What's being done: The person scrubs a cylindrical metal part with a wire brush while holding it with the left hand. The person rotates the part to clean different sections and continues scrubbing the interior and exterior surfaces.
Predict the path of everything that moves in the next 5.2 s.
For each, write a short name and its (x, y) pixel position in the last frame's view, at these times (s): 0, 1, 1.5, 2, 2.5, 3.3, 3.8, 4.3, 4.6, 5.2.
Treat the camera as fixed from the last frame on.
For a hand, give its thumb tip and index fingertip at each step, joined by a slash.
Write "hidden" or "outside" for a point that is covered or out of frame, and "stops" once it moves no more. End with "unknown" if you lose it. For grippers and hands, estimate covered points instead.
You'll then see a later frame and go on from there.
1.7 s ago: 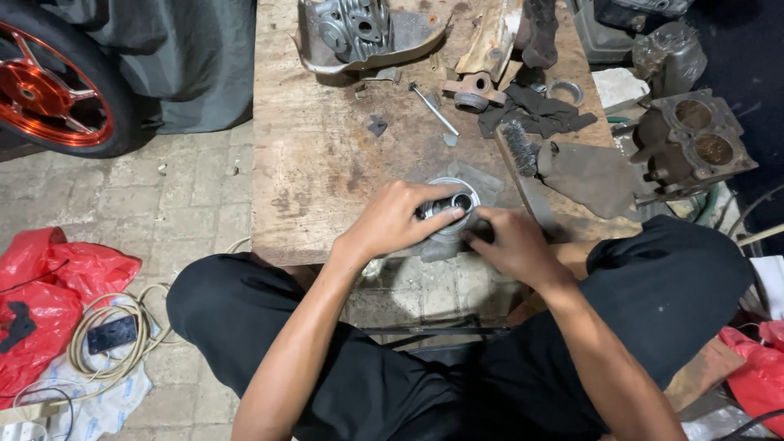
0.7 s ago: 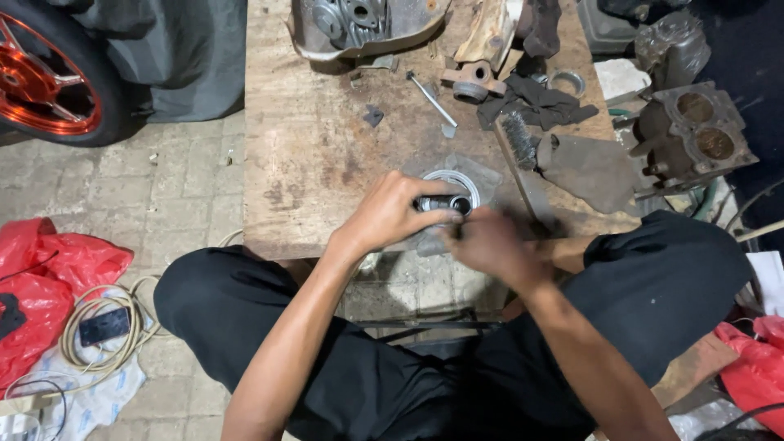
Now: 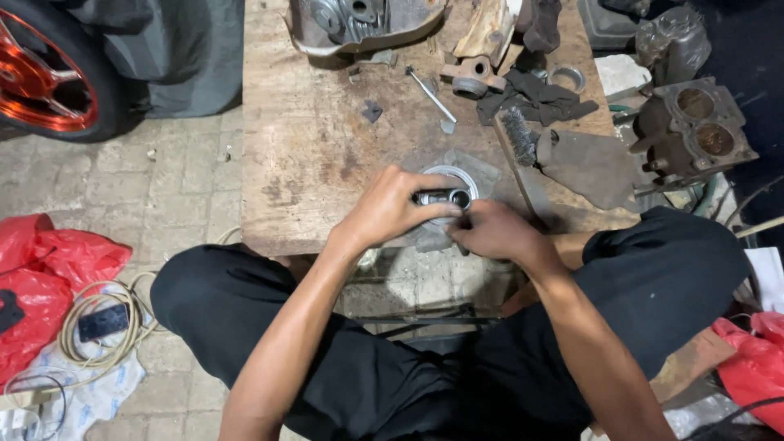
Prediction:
small dark abrasive scrubber: (463, 222) hidden hidden hidden (483, 227) (476, 220) (469, 224) (450, 227) stops
right hand: (452, 232)/(462, 240) (438, 227)/(455, 248) (449, 239)/(460, 235) (460, 224)/(474, 253) (461, 228)/(487, 243) (452, 232)/(467, 223) (450, 234)/(467, 237) (435, 231)/(456, 239) (445, 235)/(465, 239) (435, 232)/(456, 237)

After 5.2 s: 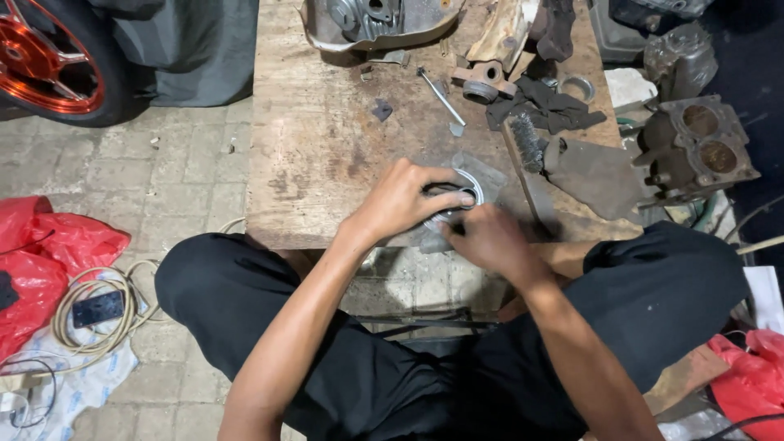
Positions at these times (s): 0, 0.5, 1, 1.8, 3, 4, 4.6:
small dark abrasive scrubber: (456, 224) (465, 232) (466, 234) (468, 236) (483, 233) (469, 228) hidden
right hand: (443, 234)/(463, 240) (455, 237)/(474, 258) (445, 236)/(467, 254) (453, 235)/(476, 258) (465, 234)/(484, 239) (456, 239)/(481, 250) (440, 227)/(461, 236)

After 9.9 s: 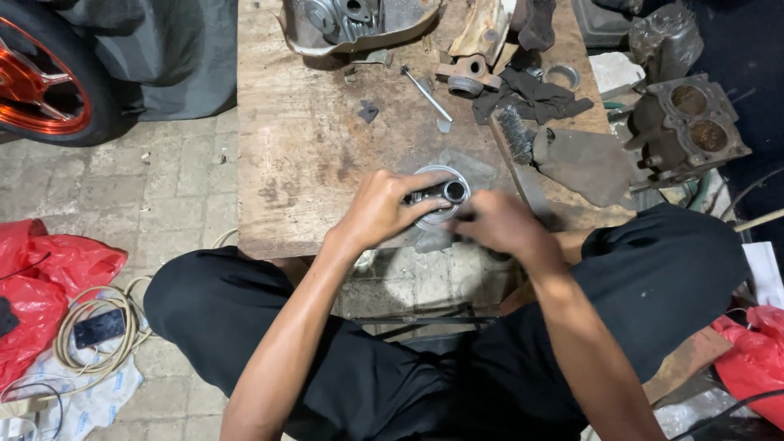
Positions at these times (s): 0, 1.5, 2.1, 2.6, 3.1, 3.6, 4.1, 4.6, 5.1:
right hand: (441, 234)/(460, 223) (425, 221)/(450, 216) (447, 219)/(465, 226) (436, 220)/(453, 220) (437, 221)/(458, 218) (444, 219)/(466, 230) (435, 218)/(448, 216) (437, 222)/(459, 218) (448, 225)/(466, 232)

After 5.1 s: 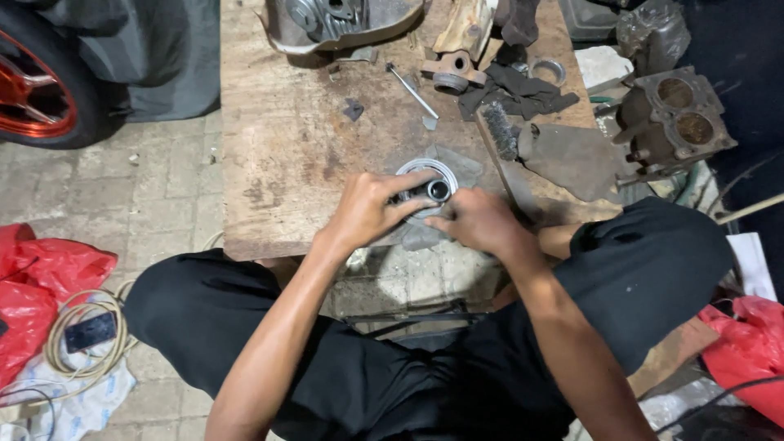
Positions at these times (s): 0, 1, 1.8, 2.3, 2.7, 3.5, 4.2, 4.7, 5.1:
right hand: (433, 225)/(451, 232) (410, 220)/(437, 210) (413, 218)/(441, 211) (428, 222)/(450, 219) (421, 219)/(444, 213) (415, 219)/(442, 209) (422, 219)/(448, 207) (417, 213)/(440, 207) (419, 213)/(440, 219)

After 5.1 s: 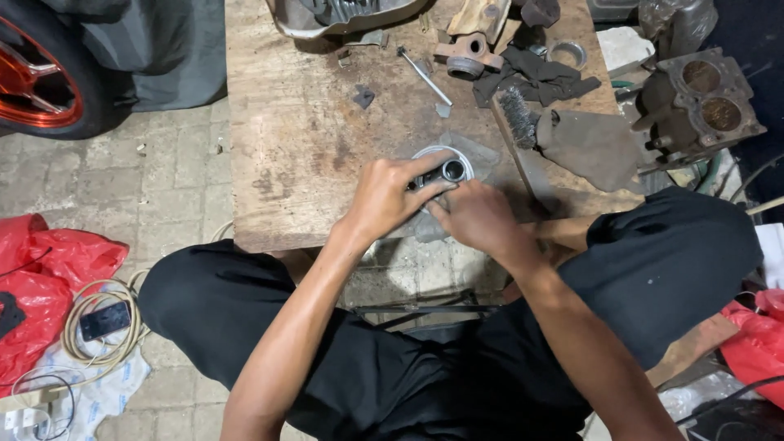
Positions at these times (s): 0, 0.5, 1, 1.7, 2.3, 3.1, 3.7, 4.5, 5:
small dark abrasive scrubber: hidden hidden hidden hidden hidden (480, 213) (479, 206) (445, 218) (446, 214)
right hand: (434, 207)/(455, 213) (436, 210)/(458, 215) (436, 213)/(458, 207) (440, 212)/(461, 213) (435, 206)/(463, 202) (454, 214)/(476, 229) (451, 206)/(470, 216) (428, 219)/(440, 217) (426, 218)/(451, 219)

